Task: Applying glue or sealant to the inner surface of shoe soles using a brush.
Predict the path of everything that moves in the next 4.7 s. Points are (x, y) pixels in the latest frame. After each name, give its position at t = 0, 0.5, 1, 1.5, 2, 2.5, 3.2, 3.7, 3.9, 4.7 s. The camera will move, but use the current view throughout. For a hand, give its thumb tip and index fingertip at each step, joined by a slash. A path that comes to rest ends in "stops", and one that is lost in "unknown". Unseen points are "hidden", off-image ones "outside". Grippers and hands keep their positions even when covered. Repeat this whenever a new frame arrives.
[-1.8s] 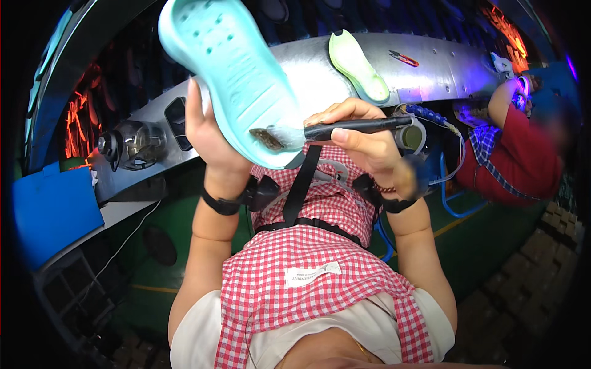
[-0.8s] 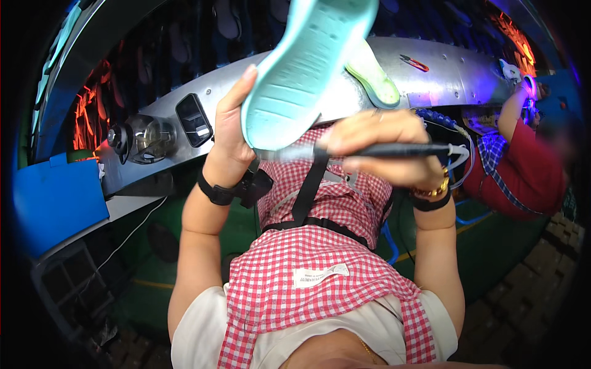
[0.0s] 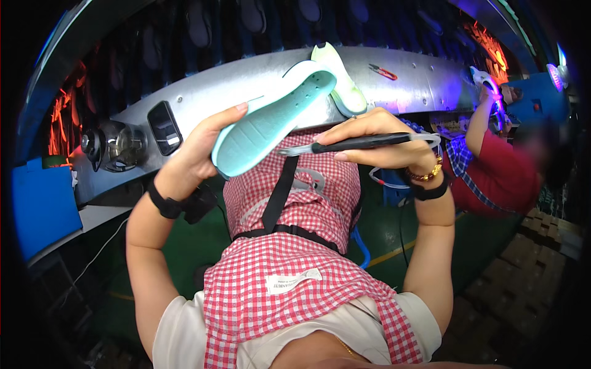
turquoise shoe sole: (274, 118) (271, 93) hidden hidden hidden hidden hidden hidden hidden hidden
turquoise shoe sole: hidden hidden hidden hidden hidden hidden (148, 8) (286, 121) (284, 122) (261, 110)
black glue brush with feed tube: (349, 144) (343, 98) (372, 100) (372, 113) (375, 105) (380, 104) (383, 101) (328, 99) (320, 84) (329, 118)
left hand: (253, 105)/(273, 111) (243, 93)/(269, 89) unknown
right hand: (339, 155)/(322, 140) (342, 98)/(336, 85) (382, 102)/(374, 89) (377, 113)/(369, 102) (382, 109)/(374, 99) (383, 107)/(376, 95) (385, 102)/(384, 95) (328, 99)/(324, 89) (310, 87)/(307, 79) (310, 123)/(303, 109)

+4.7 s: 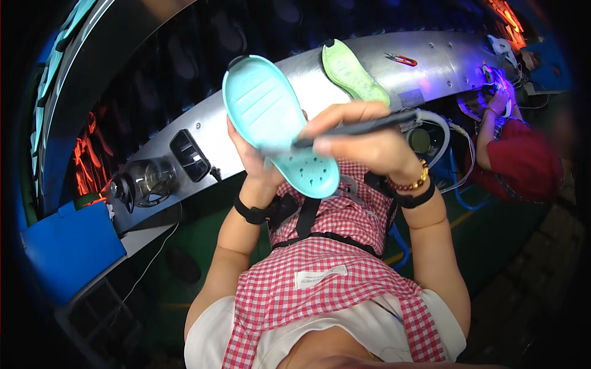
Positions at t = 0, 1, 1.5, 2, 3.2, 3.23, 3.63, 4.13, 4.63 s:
turquoise shoe sole: (277, 127) (221, 126) (274, 89) (321, 133) (281, 131) (275, 129) (256, 126) (238, 118) (263, 94)
black glue brush with feed tube: (337, 135) (343, 165) (344, 150) (369, 178) (331, 142) (327, 156) (333, 174) (336, 155) (329, 174)
left hand: (224, 118)/(268, 90) (162, 159)/(204, 85) (233, 115)/(273, 92) (280, 131)/(303, 133) (226, 117)/(277, 93) (225, 118)/(275, 93) (201, 130)/(257, 88) (172, 141)/(236, 85) (216, 127)/(258, 91)
right hand: (320, 142)/(311, 130) (337, 172)/(329, 159) (330, 171)/(319, 156) (353, 188)/(340, 180) (319, 151)/(313, 140) (315, 158)/(309, 146) (319, 186)/(309, 172) (336, 162)/(326, 149) (319, 181)/(309, 168)

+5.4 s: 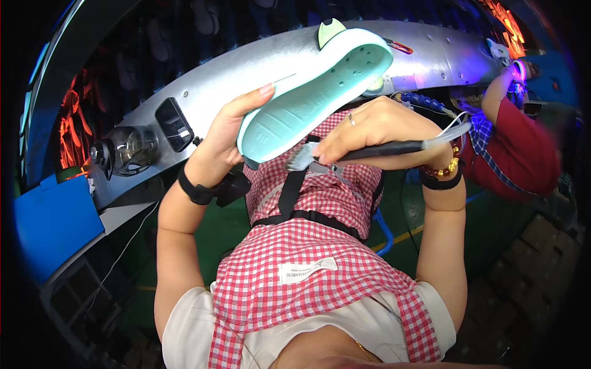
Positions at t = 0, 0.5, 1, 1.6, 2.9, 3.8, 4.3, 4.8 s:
turquoise shoe sole: (314, 98) (296, 104) (302, 88) (300, 77) (271, 76) (267, 74) hidden hidden
black glue brush with feed tube: (360, 152) (369, 137) (324, 86) (310, 84) (296, 96) (322, 79) (401, 66) (411, 76)
left hand: (268, 84)/(295, 84) (263, 91)/(283, 97) (280, 86)/(296, 88) (277, 85)/(291, 82) (254, 77)/(274, 73) (233, 87)/(267, 78) unknown
right hand: (340, 161)/(326, 155) (359, 146)/(345, 134) (304, 95)/(303, 95) (292, 93)/(295, 95) (288, 102)/(289, 76) (323, 76)/(311, 63) (435, 77)/(412, 59) (431, 81)/(415, 64)

